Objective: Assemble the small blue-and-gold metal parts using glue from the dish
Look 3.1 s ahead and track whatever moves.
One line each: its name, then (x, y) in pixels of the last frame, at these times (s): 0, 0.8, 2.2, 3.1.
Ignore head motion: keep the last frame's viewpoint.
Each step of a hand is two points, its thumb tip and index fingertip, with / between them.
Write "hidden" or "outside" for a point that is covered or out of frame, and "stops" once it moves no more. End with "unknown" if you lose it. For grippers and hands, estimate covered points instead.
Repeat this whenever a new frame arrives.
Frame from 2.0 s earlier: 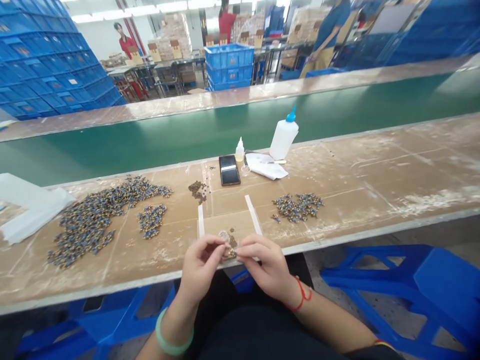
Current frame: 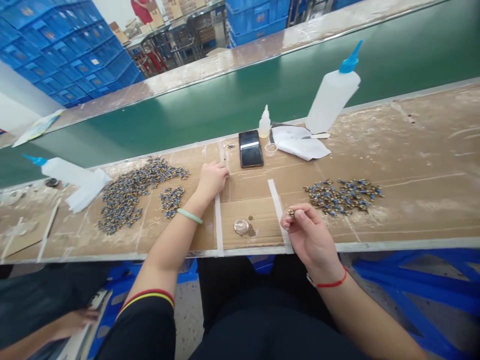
blue-and-gold metal part: (292, 213) (298, 208) (271, 193) (293, 208)
left hand: (228, 174)/(230, 178) (288, 253)/(295, 256) (227, 199)/(229, 205) (217, 167)/(215, 169)
right hand: (297, 210)/(293, 211) (302, 209)/(304, 207) (270, 192)/(270, 191) (289, 207)/(287, 206)

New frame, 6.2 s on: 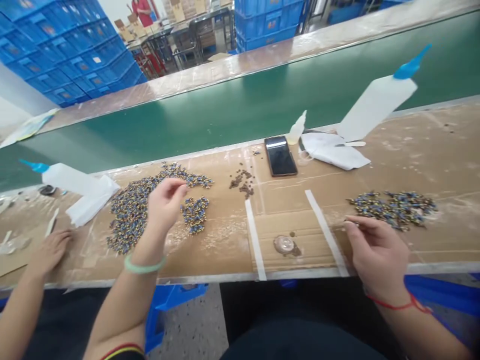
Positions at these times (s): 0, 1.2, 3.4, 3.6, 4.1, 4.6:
left hand: (197, 182)/(202, 176) (235, 166)/(235, 161) (224, 212)/(224, 204) (228, 197)/(229, 192) (224, 190)/(224, 192) (233, 195)/(235, 200)
right hand: (341, 219)/(342, 220) (338, 229)/(336, 226) (346, 223)/(340, 222) (349, 223)/(342, 222) (345, 225)/(339, 223) (345, 222)/(347, 218)

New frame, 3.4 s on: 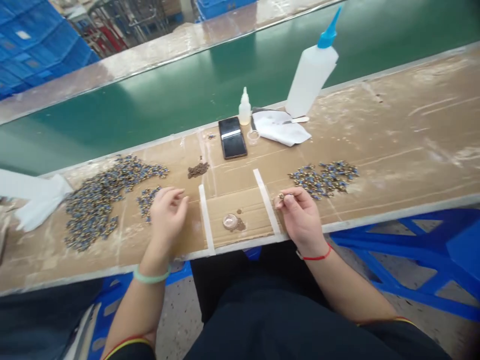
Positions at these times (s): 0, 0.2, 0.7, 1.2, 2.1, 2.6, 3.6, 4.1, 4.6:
blue-and-gold metal part: (282, 197) (281, 198) (279, 198) (283, 196) (269, 194) (280, 192) (258, 189) (247, 213) (241, 226)
tiny brown metal piece: hidden hidden (189, 177) (193, 179) (268, 235) (276, 244) (230, 241) (207, 239) (212, 239)
left hand: (185, 199)/(186, 192) (191, 184)/(192, 180) (188, 179)/(189, 180) (194, 182)/(196, 187) (276, 236)/(266, 241) (278, 244)/(277, 247) (236, 238)/(243, 237) (202, 239)/(212, 238) (214, 243)/(212, 239)
right hand: (284, 197)/(283, 196) (284, 197)/(283, 196) (281, 199)/(279, 197) (281, 195)/(285, 192) (268, 199)/(275, 190) (282, 196)/(288, 194) (261, 189)/(258, 187) (241, 218)/(242, 213) (236, 227)/(236, 228)

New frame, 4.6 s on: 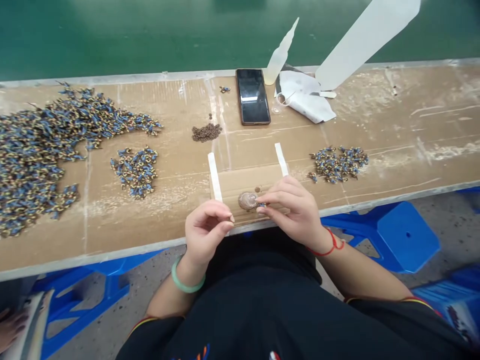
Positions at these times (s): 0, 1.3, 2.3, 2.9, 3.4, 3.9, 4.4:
blue-and-gold metal part: (261, 205) (264, 204) (263, 202) (262, 201) (278, 220) (287, 248) (296, 260)
tiny brown metal piece: (232, 220) (232, 222) (233, 222) (232, 222) (263, 230) (268, 245) hidden
left hand: (235, 224)/(232, 219) (234, 228)/(231, 223) (234, 226)/(231, 223) (234, 224)/(232, 223) (265, 238)/(260, 229) (269, 257)/(262, 245) (277, 264)/(277, 259)
right hand: (256, 206)/(255, 207) (260, 204)/(259, 206) (260, 202)/(259, 205) (262, 201)/(259, 202) (283, 222)/(263, 222) (301, 263)/(298, 249) (309, 274)/(309, 265)

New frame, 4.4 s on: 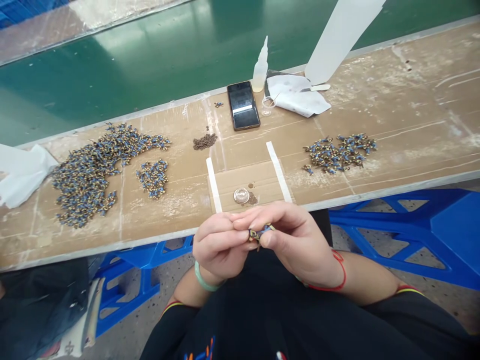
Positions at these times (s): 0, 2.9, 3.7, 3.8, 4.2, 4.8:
blue-and-gold metal part: (258, 234) (309, 219) (269, 202) (268, 203) (263, 209) (267, 214)
right hand: (258, 240)/(255, 231) (305, 225)/(298, 225) (273, 210)/(262, 208) (269, 211)/(260, 207) (267, 216)/(260, 222) (267, 215)/(273, 243)

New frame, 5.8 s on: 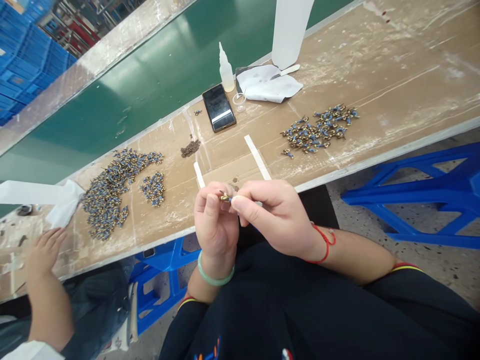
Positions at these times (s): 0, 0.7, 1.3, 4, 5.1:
blue-and-gold metal part: (225, 198) (225, 206) (224, 216) hidden hidden
blue-and-gold metal part: hidden hidden hidden (187, 204) (239, 198)
left hand: (213, 193)/(224, 205) (217, 199)/(218, 206) (214, 213)/(221, 220) (187, 204)/(187, 209) (228, 193)/(234, 201)
right hand: (231, 200)/(247, 226) (237, 204)/(235, 212) (236, 221)/(239, 229) unknown

